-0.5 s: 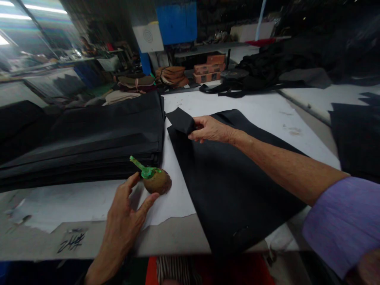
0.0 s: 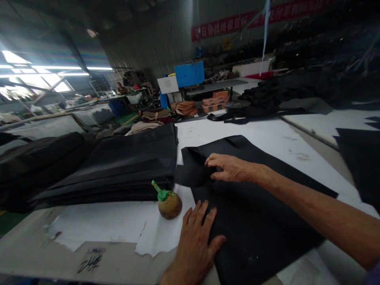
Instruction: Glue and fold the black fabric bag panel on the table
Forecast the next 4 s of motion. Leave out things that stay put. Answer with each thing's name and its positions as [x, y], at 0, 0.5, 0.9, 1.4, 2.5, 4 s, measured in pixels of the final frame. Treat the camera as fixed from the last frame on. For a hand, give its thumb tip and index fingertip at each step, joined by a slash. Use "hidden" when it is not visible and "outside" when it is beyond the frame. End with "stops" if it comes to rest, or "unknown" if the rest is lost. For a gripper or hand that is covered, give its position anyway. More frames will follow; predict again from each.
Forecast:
black fabric strap: [193, 168] [227, 199] [219, 196] [227, 195] [222, 193] [219, 188]
left hand: [221, 237]/[217, 210] [202, 217]/[206, 206] [236, 200]/[223, 183] [239, 198]/[233, 189] [215, 212]/[220, 202] [229, 221]/[231, 207]
right hand: [214, 178]/[210, 174] [229, 175]/[224, 181] [219, 178]/[213, 182] [235, 211]/[235, 198] [231, 212]/[242, 216] [234, 221]/[240, 224]

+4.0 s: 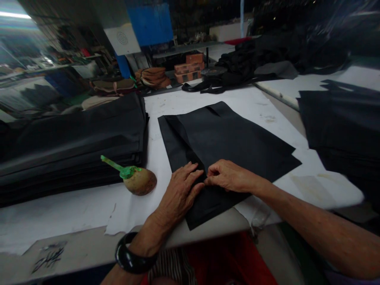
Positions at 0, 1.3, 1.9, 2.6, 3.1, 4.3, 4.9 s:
left hand: [201, 185]/[203, 173] [208, 200]/[204, 179] [207, 203]/[204, 180] [208, 206]/[202, 180] [208, 208]/[202, 180] [207, 222]/[213, 206] [192, 210]/[202, 201]
right hand: [206, 184]/[212, 185] [211, 188]/[215, 182] [211, 189]/[214, 183] [210, 190]/[214, 183] [219, 199]/[220, 193] [229, 187]/[222, 186] [262, 155]/[252, 153]

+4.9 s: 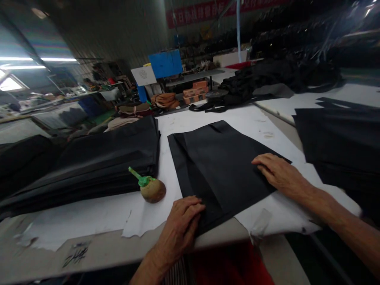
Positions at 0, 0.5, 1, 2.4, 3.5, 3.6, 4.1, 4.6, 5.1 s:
left hand: [197, 216]/[206, 208] [200, 221]/[213, 217] [200, 223]/[211, 218] [185, 220]/[193, 207] [204, 226]/[209, 218] [218, 238]/[219, 213] [223, 238]/[221, 212] stops
right hand: [261, 168]/[252, 166] [255, 186]/[242, 185] [249, 199]/[229, 198] [235, 209]/[217, 210] [237, 207]/[220, 208] [238, 208]/[220, 208] [239, 210]/[228, 218] [239, 209]/[226, 216] [239, 206]/[224, 209]

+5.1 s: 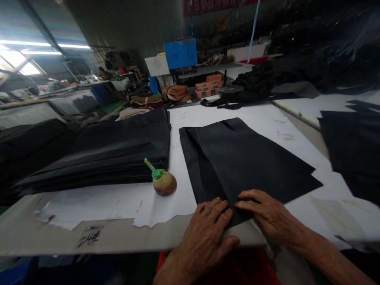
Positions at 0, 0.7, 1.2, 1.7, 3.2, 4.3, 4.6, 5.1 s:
black fabric bag panel: [241, 165] [241, 165] [241, 165] [241, 161] [231, 169] stops
right hand: [255, 209]/[237, 210] [259, 212]/[250, 222] [295, 157]/[287, 150] [286, 151]/[287, 152] [318, 168]/[310, 167] [317, 176]/[307, 176] [308, 180]/[307, 181] [296, 188]/[304, 185]

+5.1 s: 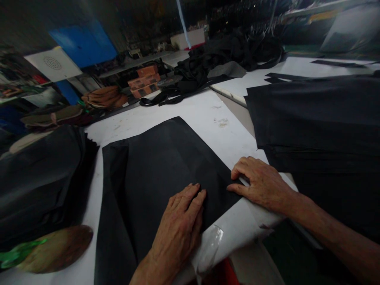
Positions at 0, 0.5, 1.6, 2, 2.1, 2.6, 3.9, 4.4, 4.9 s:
black fabric bag panel: [163, 188] [163, 188] [163, 188] [163, 188] [163, 188] [163, 188] [162, 192] [156, 201] [141, 209]
left hand: [197, 209]/[206, 193] [192, 220]/[215, 202] [213, 228]/[219, 199] [221, 236]/[222, 205] [222, 238]/[223, 204] [220, 238]/[222, 206] [121, 232]/[108, 207] [84, 241]/[89, 216] outside/[83, 278]
right hand: [230, 186]/[235, 181] [230, 185]/[235, 181] [229, 186]/[233, 181] [232, 183]/[232, 183] [225, 193]/[231, 181] [234, 189]/[231, 180] unknown

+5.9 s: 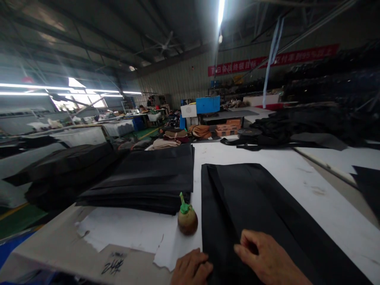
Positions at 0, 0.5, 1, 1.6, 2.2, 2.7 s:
left hand: [199, 268]/[210, 268] [215, 278]/[221, 266] [224, 263]/[227, 265] [227, 266]/[221, 269] [211, 264]/[212, 268] outside/[221, 278]
right hand: [238, 245]/[246, 257] [235, 240]/[248, 256] [222, 238]/[237, 256] [243, 257]/[237, 251] [249, 267]/[246, 262] [249, 267]/[247, 262]

